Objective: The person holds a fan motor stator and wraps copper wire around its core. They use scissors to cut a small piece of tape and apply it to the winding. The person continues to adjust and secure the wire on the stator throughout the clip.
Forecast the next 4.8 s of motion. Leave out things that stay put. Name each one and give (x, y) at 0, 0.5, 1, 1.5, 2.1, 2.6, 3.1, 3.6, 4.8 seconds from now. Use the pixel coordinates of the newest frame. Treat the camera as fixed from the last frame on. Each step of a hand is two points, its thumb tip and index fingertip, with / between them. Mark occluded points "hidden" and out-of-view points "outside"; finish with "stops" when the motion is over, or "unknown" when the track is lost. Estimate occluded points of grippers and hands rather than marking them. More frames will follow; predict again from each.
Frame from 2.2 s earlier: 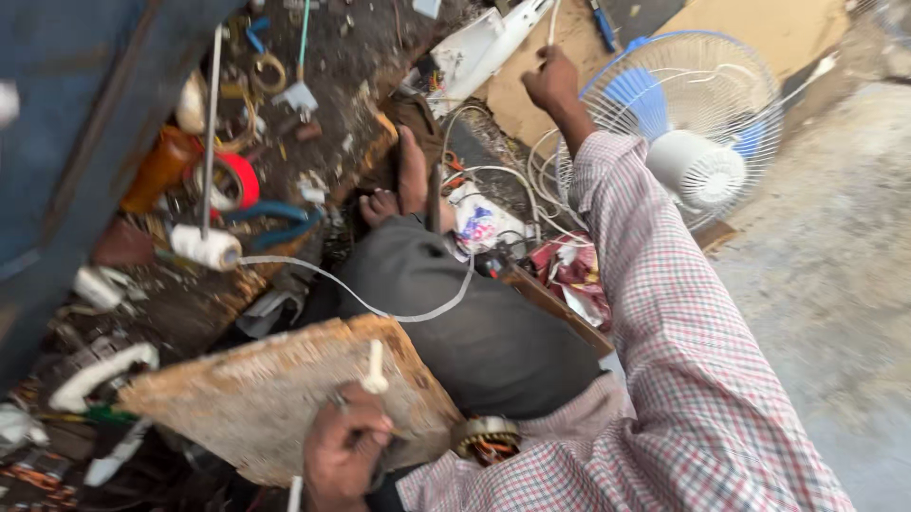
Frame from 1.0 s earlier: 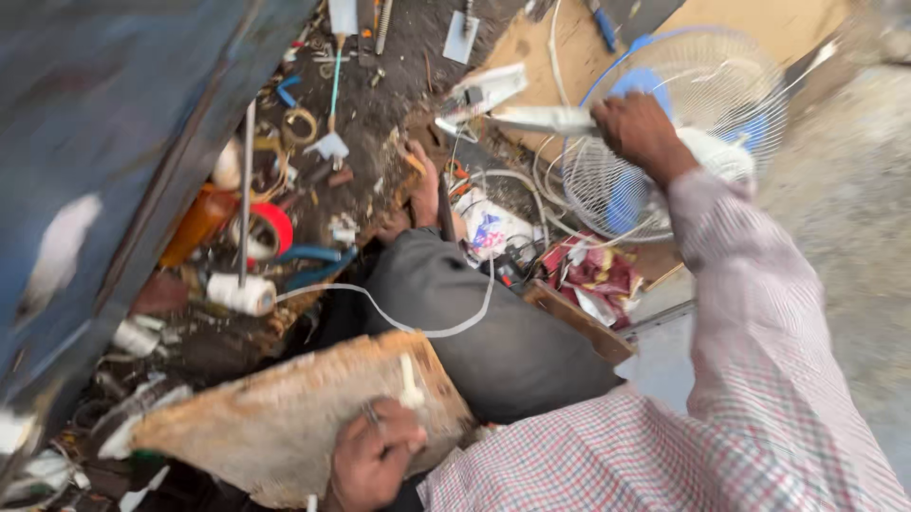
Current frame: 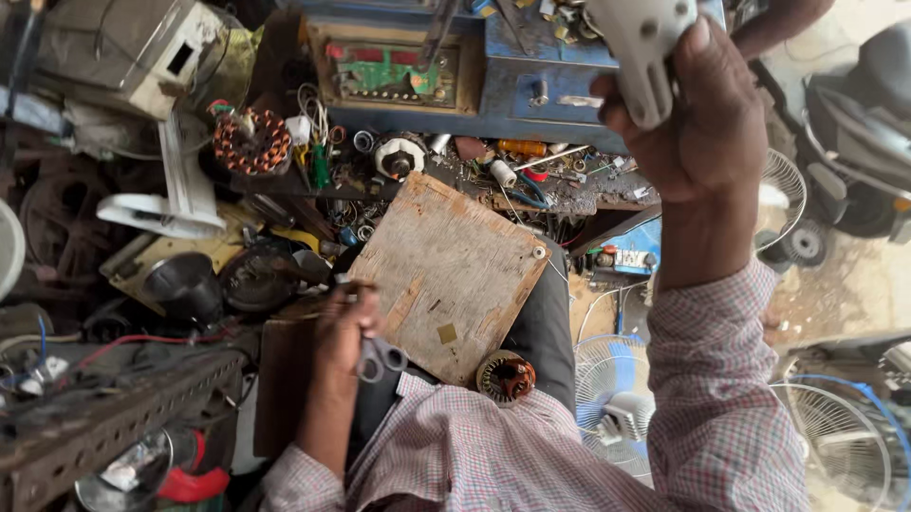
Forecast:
grey-handled scissors: (374, 354) (363, 353) (374, 350) (379, 349) (374, 353) (387, 361) (389, 367) (432, 369) (471, 363)
white plastic fan neck housing: (643, 43) (682, 15) (709, 33) (752, 33) (694, 34) (726, 332) (661, 304) (609, 282) (609, 282)
small piece of olive insulation tape: hidden (358, 288) (364, 285) (376, 284) (369, 287) (365, 300) (361, 312) hidden (462, 304)
left hand: (369, 288)/(370, 285) (349, 285)/(350, 278) (357, 283)/(358, 276) (367, 281)/(370, 279) (361, 285)/(361, 280) (366, 301)/(366, 305) (353, 315)/(354, 310) (414, 321)/(409, 315) (450, 302)/(444, 300)
right hand: (704, 43)/(653, 13) (714, 9)/outside (749, 50)/outside (726, 77)/outside (711, 130)/(712, 103) (736, 366)/(770, 370) (667, 333)/(657, 337) (627, 308)/(618, 303) (489, 421)/(476, 355)

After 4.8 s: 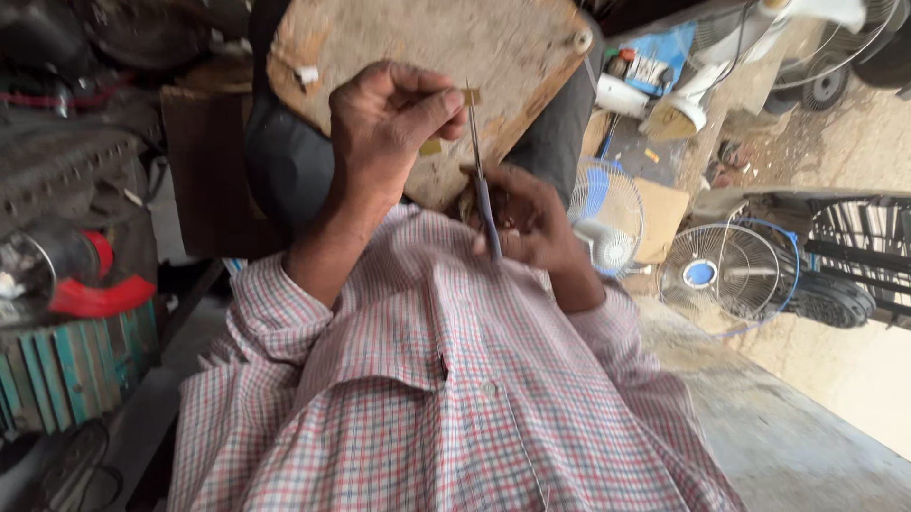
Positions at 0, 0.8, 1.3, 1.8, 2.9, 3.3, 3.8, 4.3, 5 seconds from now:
grey-handled scissors: (483, 192) (476, 184) (520, 179) (529, 63) (569, 95) stops
small piece of olive insulation tape: (468, 97) (466, 113) hidden hidden (514, 129) (507, 136) hidden hidden hidden
left hand: (450, 92)/(442, 86) (449, 116)/(443, 102) outside unknown
right hand: (477, 250)/(471, 170) (473, 237)/(458, 173) (508, 213)/(492, 155) (525, 129)/(530, 96) (524, 128)/(524, 104) (511, 150)/(512, 122) (523, 154)/(547, 123) outside (715, 171)/(726, 149)

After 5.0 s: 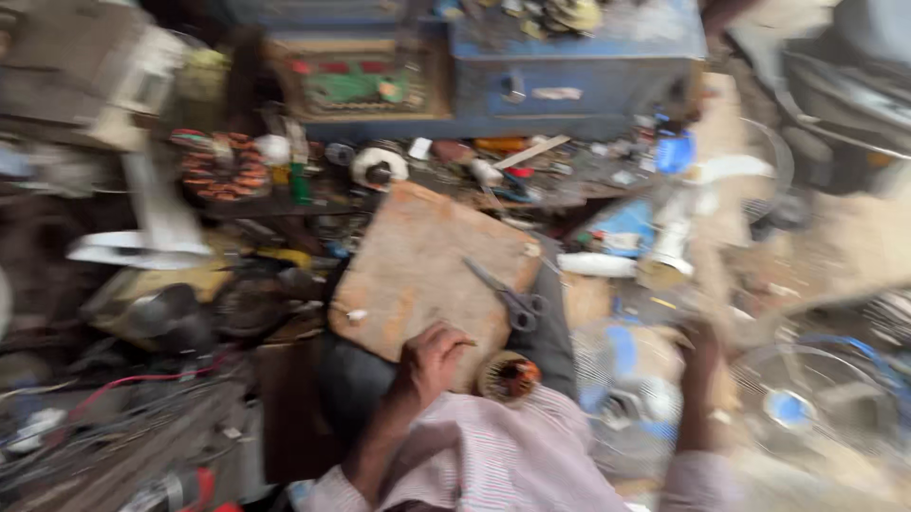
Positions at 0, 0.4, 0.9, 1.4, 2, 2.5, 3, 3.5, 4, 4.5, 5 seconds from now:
motor stator with copper winding: (508, 377) (508, 377) (508, 377) (508, 377) (508, 377) (508, 377) (508, 377) (508, 377) (508, 377) (518, 376) (528, 384)
grey-handled scissors: (508, 297) (513, 294) (493, 287) (531, 354) (504, 373) (505, 280) stops
small piece of olive insulation tape: hidden hidden hidden (484, 320) (484, 325) (499, 319) (512, 314) (518, 326) (513, 346) (509, 364) (520, 371)
left hand: (464, 347)/(464, 340) (481, 364)/(477, 355) outside (474, 329)/(471, 315) (480, 331)/(465, 313) (502, 329)/(502, 317) (509, 324)/(509, 314) (513, 338)/(510, 324) (513, 353)/(510, 347) (505, 363)/(500, 358) (512, 373)/(506, 368)
right hand: (687, 312)/(687, 293) (510, 331)/(512, 314) (527, 311)/(513, 276) (552, 398)/(538, 335) (525, 415)/(504, 353) (518, 314)/(514, 274) (521, 319)/(512, 304) (528, 340)/(523, 320) (626, 298)/(620, 304) (522, 384)/(533, 355) (548, 404)/(532, 362)

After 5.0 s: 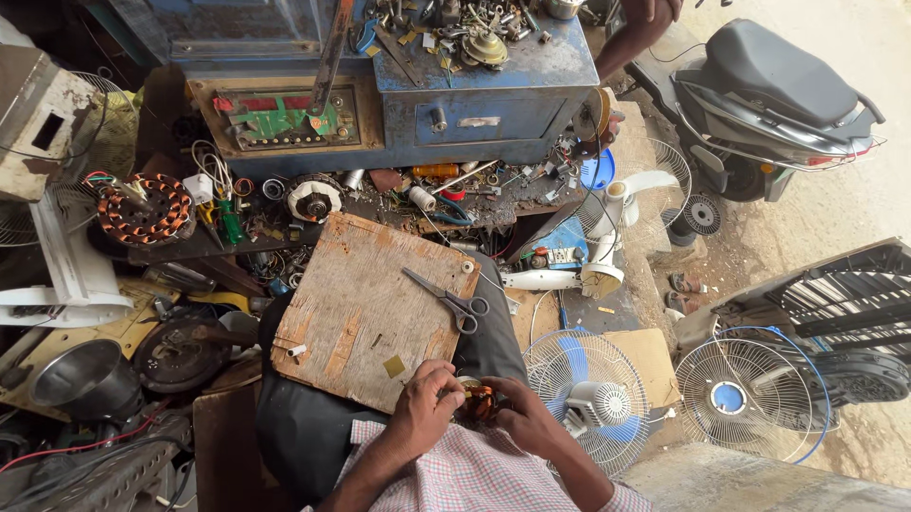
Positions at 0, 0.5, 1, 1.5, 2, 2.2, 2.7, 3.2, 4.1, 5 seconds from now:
motor stator with copper winding: (477, 401) (495, 401) (510, 408) (488, 435) (490, 441) (490, 442) (502, 428) (493, 452) (489, 467) (491, 468)
small piece of olive insulation tape: (468, 390) (484, 391) (478, 393) (444, 388) (446, 404) (449, 405) (455, 454) outside outside hidden
left hand: (461, 393)/(455, 388) (479, 403)/(475, 398) (468, 397)/(470, 393) (439, 390)/(439, 384) (440, 404)/(437, 398) (444, 405)/(442, 400) (446, 439)/(450, 433) (446, 507)/(459, 505) (437, 507)/(448, 504) (466, 495)/(462, 492)
right hand: (500, 420)/(482, 381) (479, 405)/(482, 370) (505, 399)/(497, 371) (489, 436)/(474, 402) (498, 452)/(482, 405) (495, 454)/(483, 401) (536, 419)/(489, 406) (498, 509)/(479, 432) outside/(481, 439) outside/(484, 448)

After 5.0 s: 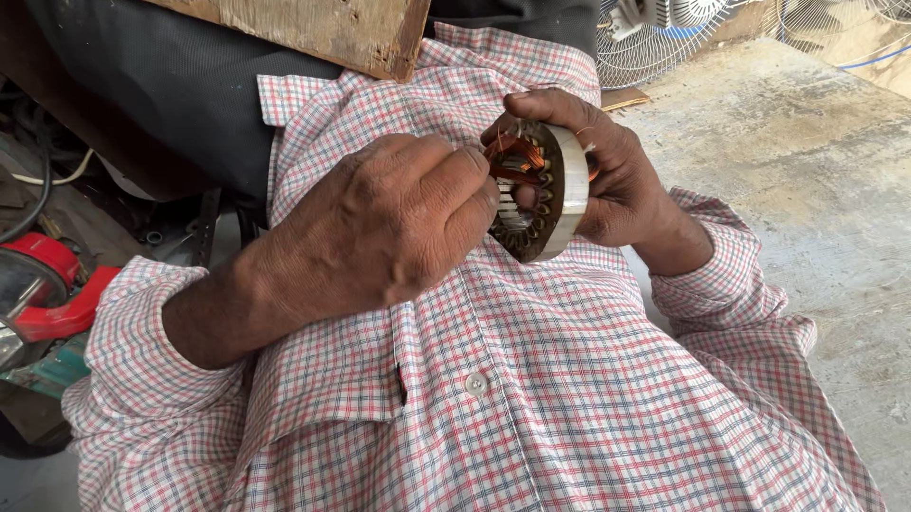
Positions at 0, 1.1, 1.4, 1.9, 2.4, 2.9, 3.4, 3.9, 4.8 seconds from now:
motor stator with copper winding: (538, 191) (540, 185) (539, 182) (547, 180) (537, 149) (508, 102) (495, 79) (490, 106) (491, 69)
left hand: (482, 195)/(476, 190) (478, 190)/(482, 184) (491, 181)/(471, 181) (497, 181)/(481, 179) (481, 182)/(505, 154) (517, 90)/(522, 35) (485, 78)/(493, 32) (465, 74)/(485, 59) (467, 61)/(450, 42)
right hand: (527, 206)/(518, 112) (547, 215)/(529, 95) (535, 203)/(531, 96) (539, 202)/(539, 101) (535, 181)/(521, 74) (538, 92)/(525, 44) (529, 129)/(532, 105) (503, 172)/(497, 161) (533, 73)/(530, 49)

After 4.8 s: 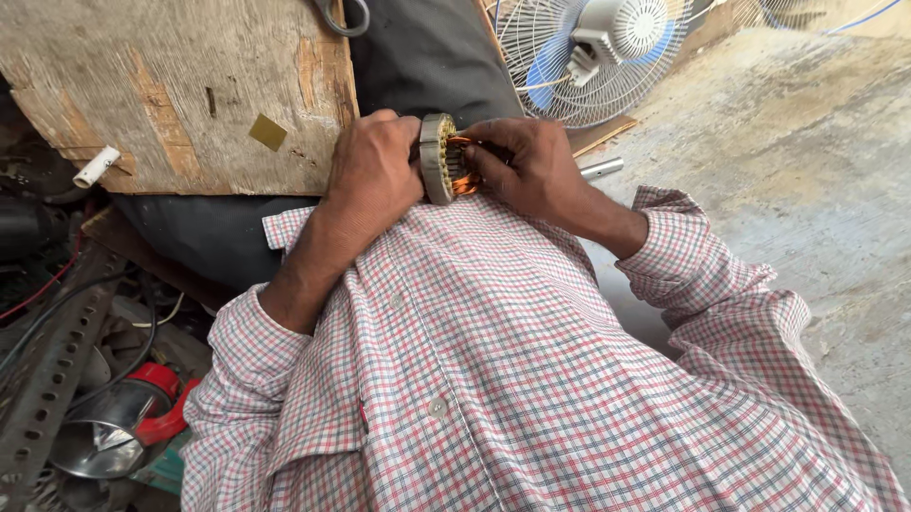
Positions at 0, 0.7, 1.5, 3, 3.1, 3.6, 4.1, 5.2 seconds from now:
right hand: (475, 152)/(469, 134) (475, 179)/(452, 147) (469, 158)/(461, 139) (463, 150)/(458, 132) (465, 153)/(459, 132) (465, 147)/(461, 128) (467, 153)/(457, 132) (468, 167)/(457, 132)

